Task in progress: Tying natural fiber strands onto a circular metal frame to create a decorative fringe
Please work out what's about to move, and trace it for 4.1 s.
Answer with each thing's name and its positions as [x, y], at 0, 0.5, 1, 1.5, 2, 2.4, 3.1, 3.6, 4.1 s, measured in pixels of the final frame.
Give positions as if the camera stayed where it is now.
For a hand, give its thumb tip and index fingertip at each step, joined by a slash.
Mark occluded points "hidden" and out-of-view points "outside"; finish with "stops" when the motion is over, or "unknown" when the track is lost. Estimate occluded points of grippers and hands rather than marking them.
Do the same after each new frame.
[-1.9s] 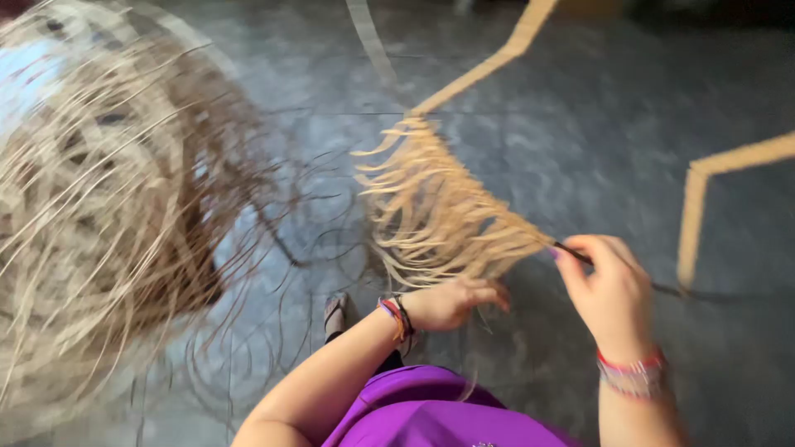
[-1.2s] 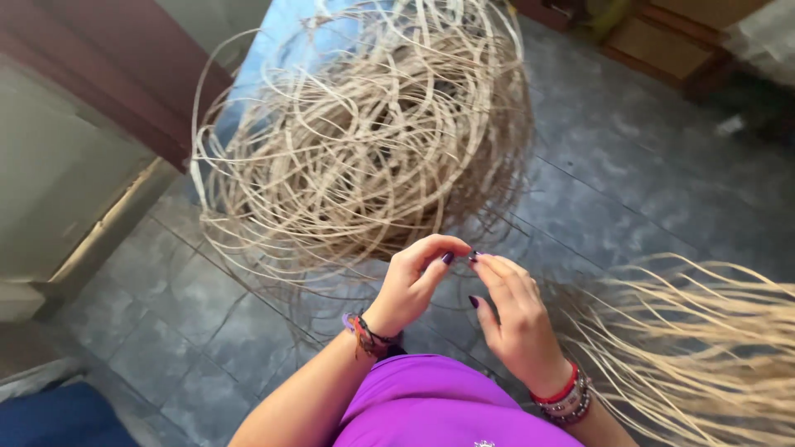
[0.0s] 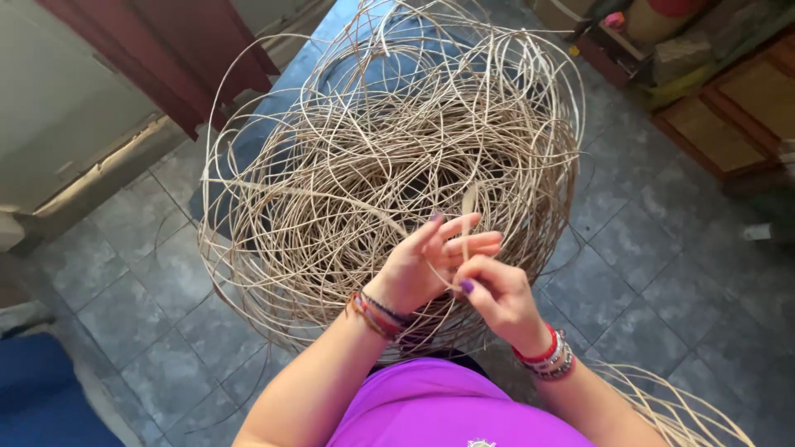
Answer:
tan fiber strand: [450, 281] [495, 296] [483, 353] outside outside outside outside outside outside
left hand: [438, 212]/[480, 215] [506, 340]/[495, 362] [495, 387]/[501, 410] outside outside outside outside outside outside
right hand: [461, 281]/[454, 289] [483, 284]/[494, 244] [465, 440]/[464, 406] outside outside outside outside outside outside

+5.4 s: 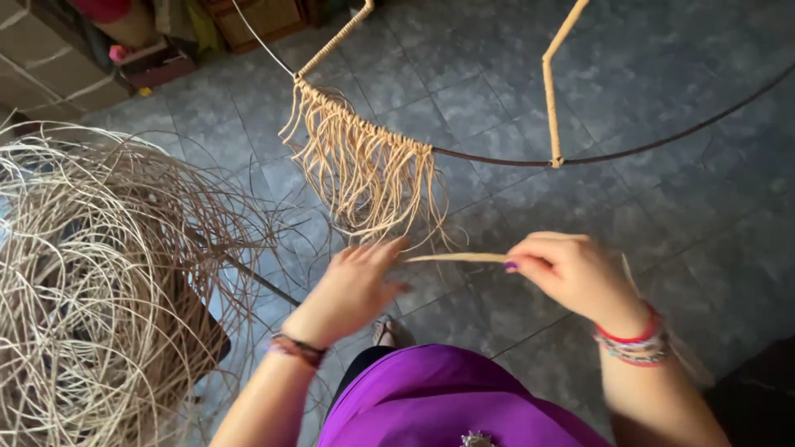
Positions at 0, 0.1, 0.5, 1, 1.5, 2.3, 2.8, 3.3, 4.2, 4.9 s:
tan fiber strand: [484, 258] [463, 266] [443, 238] [431, 229] [424, 222] [490, 191] [474, 150] [493, 165] [499, 184] [483, 202]
left hand: [401, 288]/[408, 236] [458, 296]/[459, 219] [374, 256]/[386, 226] [360, 220]/[376, 214] [354, 203]/[366, 201] [455, 252]/[468, 238] [493, 199]/[466, 153] [486, 201]/[481, 217] [488, 172]/[486, 172] [476, 221]/[485, 231]
right hand: [517, 258]/[510, 266] [468, 270]/[467, 275] [488, 244]/[480, 250] [483, 238]/[475, 248] [487, 244]/[462, 226] [544, 169]/[530, 165] [495, 145]/[497, 147] [507, 205]/[517, 176] [513, 203]/[506, 197] [489, 197]/[492, 195]

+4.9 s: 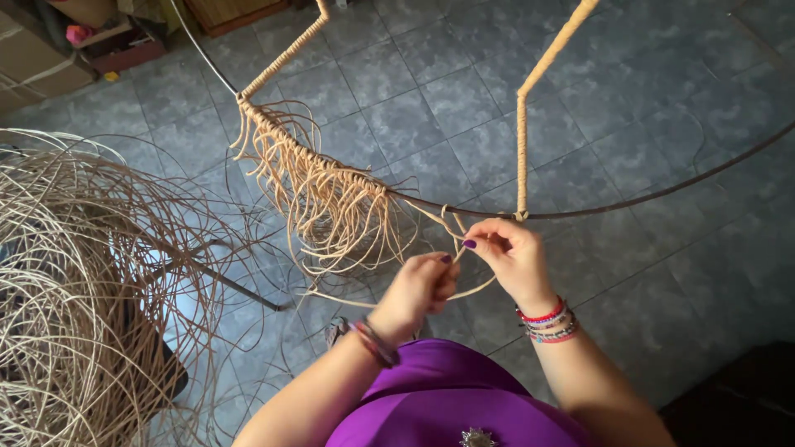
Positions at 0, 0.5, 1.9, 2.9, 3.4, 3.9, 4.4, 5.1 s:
tan fiber strand: [457, 242] [462, 230] [462, 236] [467, 242] [466, 225] [455, 217] [437, 225] [433, 233]
left hand: [449, 263]/[459, 274] [464, 231]/[471, 243] [469, 230]/[469, 265] [475, 264]/[477, 285] [476, 239]/[485, 249] [459, 252]/[445, 264] [438, 253]/[432, 267] [414, 281]/[399, 288]
right hand: [464, 237]/[467, 235] [477, 228]/[478, 221] [469, 216]/[466, 215] [473, 211]/[472, 210] [472, 208]/[475, 206] [469, 208]/[470, 209] [453, 214]/[454, 212] [443, 220]/[443, 220]

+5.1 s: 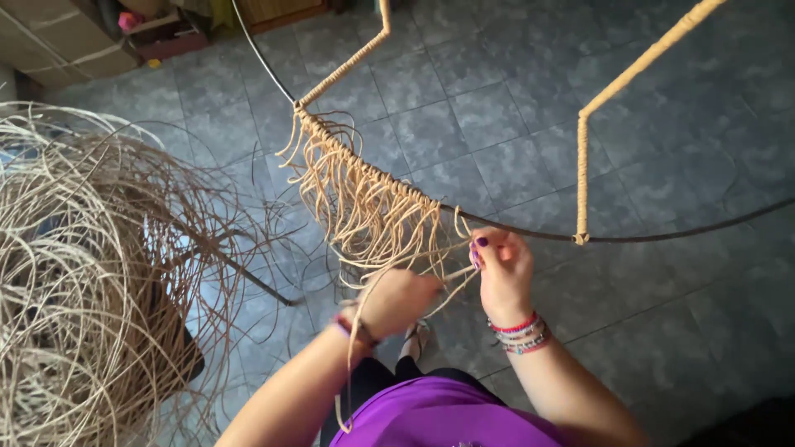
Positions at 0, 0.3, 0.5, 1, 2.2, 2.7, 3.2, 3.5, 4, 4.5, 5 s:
tan fiber strand: [462, 248] [466, 239] [456, 239] [460, 243] [442, 246] [411, 244] [402, 291] hidden hidden hidden hidden
left hand: [438, 293]/[423, 299] [452, 256]/[474, 232] [437, 189]/[449, 228] [469, 137]/[452, 174] [392, 238]/[393, 276] [362, 259]/[366, 292] [389, 299]/[425, 284] [371, 316]/[380, 308] [100, 413]/[105, 399] [24, 412]/[32, 388] outside
right hand: [474, 236]/[473, 236] [478, 242]/[476, 244] [476, 253]/[468, 247] [478, 252]/[461, 255] [466, 256]/[467, 238] [462, 250]/[471, 250] [481, 239]/[482, 217] [407, 250]/[394, 242] [140, 395]/[109, 382] [156, 332]/[138, 312] [40, 283]/[24, 286]

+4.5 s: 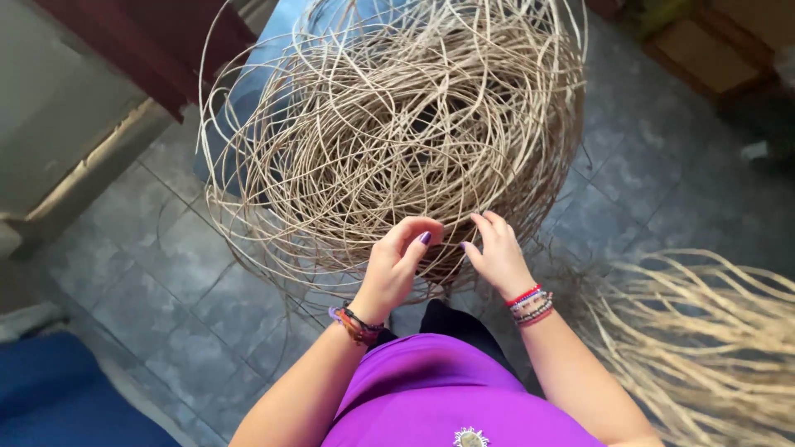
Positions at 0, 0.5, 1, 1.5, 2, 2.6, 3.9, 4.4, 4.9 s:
tan fiber strand: hidden [498, 206] [495, 161] [504, 179] [512, 200] [525, 238] [504, 243] [560, 295] [606, 412]
left hand: [426, 237]/[443, 228] [443, 184]/[466, 154] [524, 152]/[550, 161] [539, 158]/[566, 173] [531, 165]/[559, 182] [454, 126]/[487, 145] [508, 277]/[511, 253] [538, 233]/[562, 260] [637, 390]/[640, 419]
right hand: [467, 244]/[473, 217] [521, 174]/[510, 162] [507, 196]/[503, 167] [546, 207]/[529, 207] [536, 237]/[516, 236] [552, 284]/[530, 289] [546, 254]/[525, 251] [569, 302]/[540, 305] [599, 424]/[569, 423]

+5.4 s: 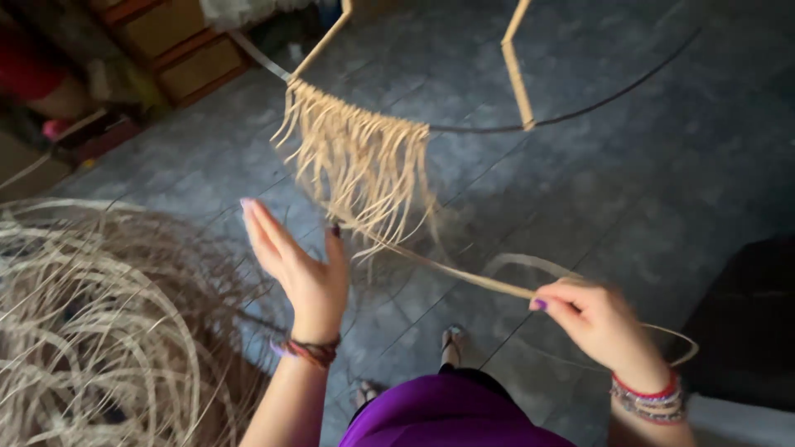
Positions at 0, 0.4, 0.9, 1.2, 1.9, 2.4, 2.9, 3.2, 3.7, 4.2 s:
tan fiber strand: [497, 286] [564, 235] [559, 215] [504, 178] [465, 188] [447, 199] [439, 199] [465, 184] [446, 149] [485, 179]
left hand: [343, 234]/[291, 202] [510, 252]/[520, 239] [555, 228]/[546, 180] [398, 221]/[405, 210] [435, 212]/[433, 168] [396, 203]/[400, 204] [387, 204]/[393, 200] [422, 197]/[417, 165] [453, 172]/[444, 158] [491, 184]/[486, 188]
right hand: [544, 300]/[532, 303] [597, 242]/[588, 245] [557, 214]/[560, 221] [576, 178]/[566, 183] [497, 186]/[493, 193] [497, 197]/[480, 203] [495, 202]/[488, 202] [510, 153]/[496, 152] [461, 139]/[455, 130] [486, 204]/[483, 199]

